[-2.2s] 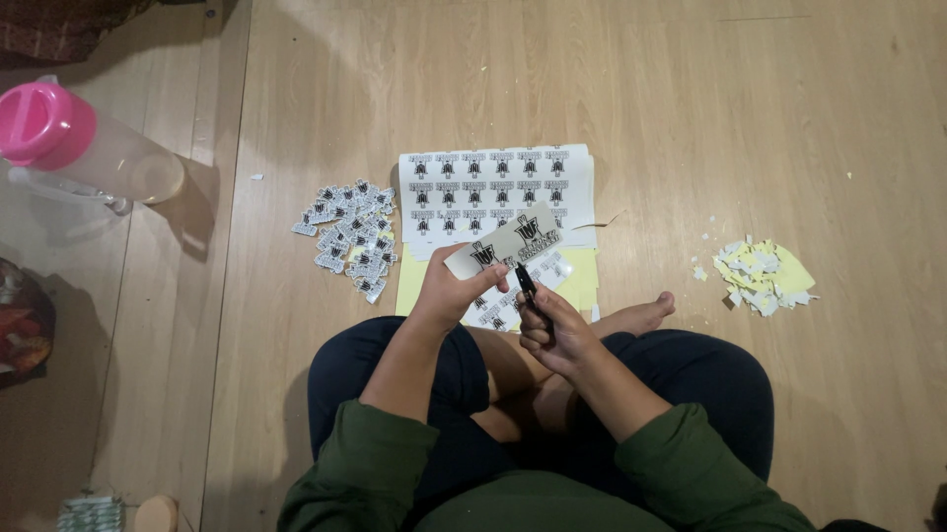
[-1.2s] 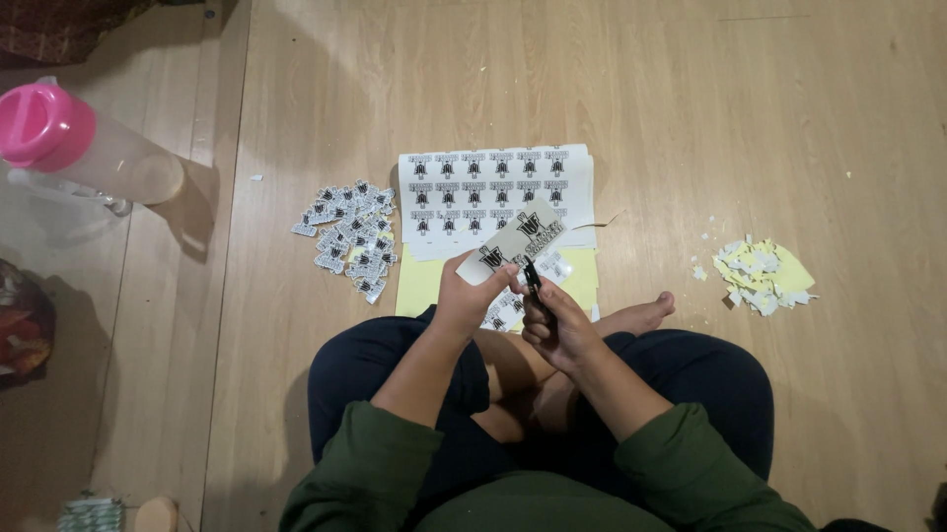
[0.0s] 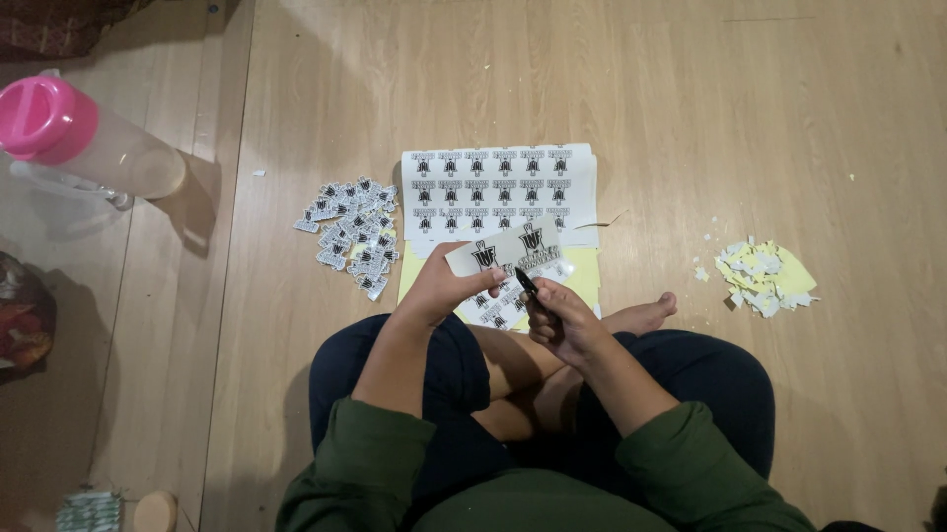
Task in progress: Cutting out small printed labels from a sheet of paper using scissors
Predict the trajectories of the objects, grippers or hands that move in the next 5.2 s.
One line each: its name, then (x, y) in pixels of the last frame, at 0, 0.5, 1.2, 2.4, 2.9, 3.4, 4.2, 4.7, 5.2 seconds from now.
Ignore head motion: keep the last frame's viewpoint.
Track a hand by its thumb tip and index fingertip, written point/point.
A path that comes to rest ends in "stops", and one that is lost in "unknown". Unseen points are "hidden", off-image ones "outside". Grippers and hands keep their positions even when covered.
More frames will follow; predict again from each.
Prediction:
paper strip with two printed labels: (507, 250) (524, 237) (506, 240) (509, 245) stops
left hand: (503, 276)/(497, 277) (522, 262)/(516, 268) (507, 257)/(499, 264) (507, 263)/(472, 283) (508, 263)/(469, 284) (506, 263)/(469, 285) (505, 265)/(468, 284) (511, 260)/(484, 280) (492, 249)/(482, 260)

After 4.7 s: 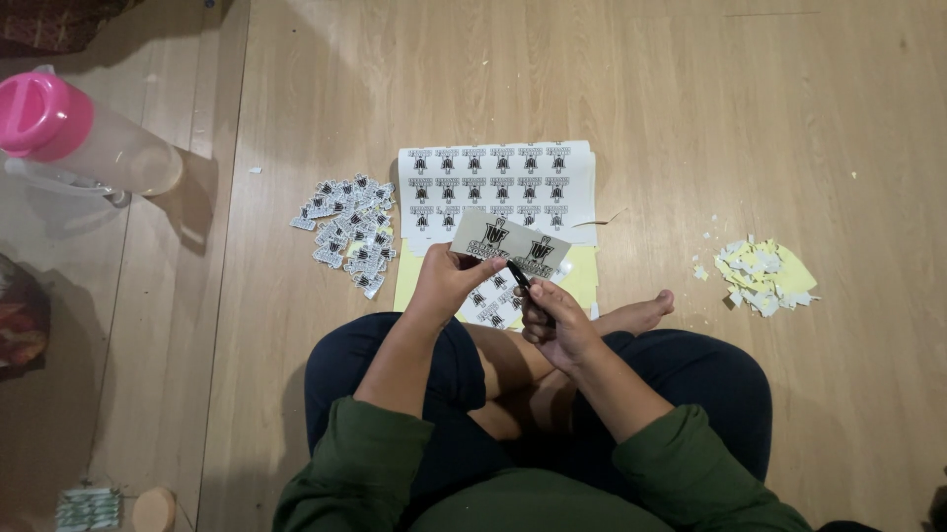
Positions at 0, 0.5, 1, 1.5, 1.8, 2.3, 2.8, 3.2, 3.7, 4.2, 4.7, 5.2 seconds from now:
left hand: (511, 259)/(484, 280) (493, 247)/(483, 258) (510, 266)/(493, 275) (525, 260)/(515, 272) (526, 263)/(517, 275) (527, 265)/(517, 277) (522, 264)/(514, 275) (526, 269)/(516, 278) (524, 271)/(518, 276) (518, 275)/(507, 270) (513, 269)/(495, 255) (523, 263)/(520, 271)

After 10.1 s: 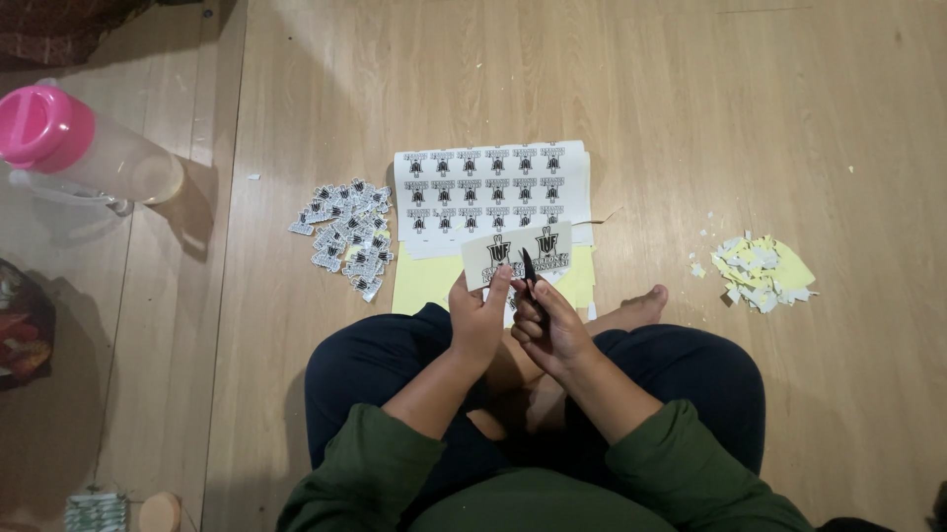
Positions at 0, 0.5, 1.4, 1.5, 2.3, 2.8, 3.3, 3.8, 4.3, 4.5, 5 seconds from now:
paper strip with two printed labels: (519, 254) (520, 255) (523, 251) (518, 246) (501, 240) stops
left hand: (509, 269)/(512, 275) (515, 273)/(519, 280) (522, 269)/(506, 274) (508, 264)/(495, 283) (496, 247)/(470, 279) (495, 248)/(471, 280) (498, 250)/(472, 286) (499, 251)/(474, 289) (498, 249)/(479, 287) (500, 252)/(478, 286) (497, 254)/(486, 283)

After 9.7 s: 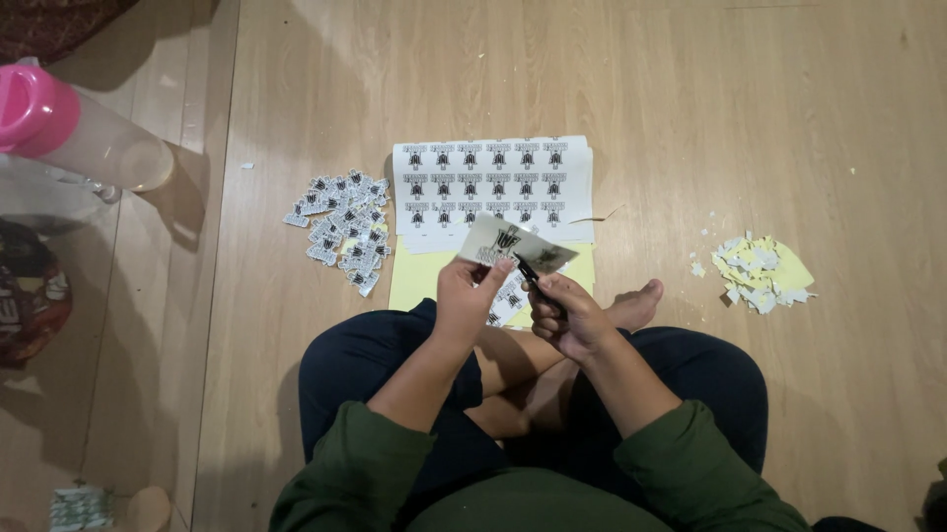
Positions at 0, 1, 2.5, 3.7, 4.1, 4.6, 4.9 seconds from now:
paper strip with two printed labels: (516, 247) (513, 245) (505, 232) (505, 230) (523, 227) (522, 236) (521, 236)
small black scissors: (534, 279) (532, 276) (555, 259) (531, 261) (539, 258) (539, 266) (536, 266)
left hand: (512, 261)/(502, 283) (518, 274)/(509, 262) (494, 246)/(485, 239) (491, 237)/(482, 238) (507, 238)/(507, 253) (503, 243)/(496, 263) (503, 244)/(494, 263)
right hand: (544, 280)/(541, 286) (543, 279)/(540, 282) (574, 251)/(550, 256) (538, 257)/(525, 270) (547, 264)/(535, 272) (546, 265)/(555, 296) (549, 264)/(558, 298)

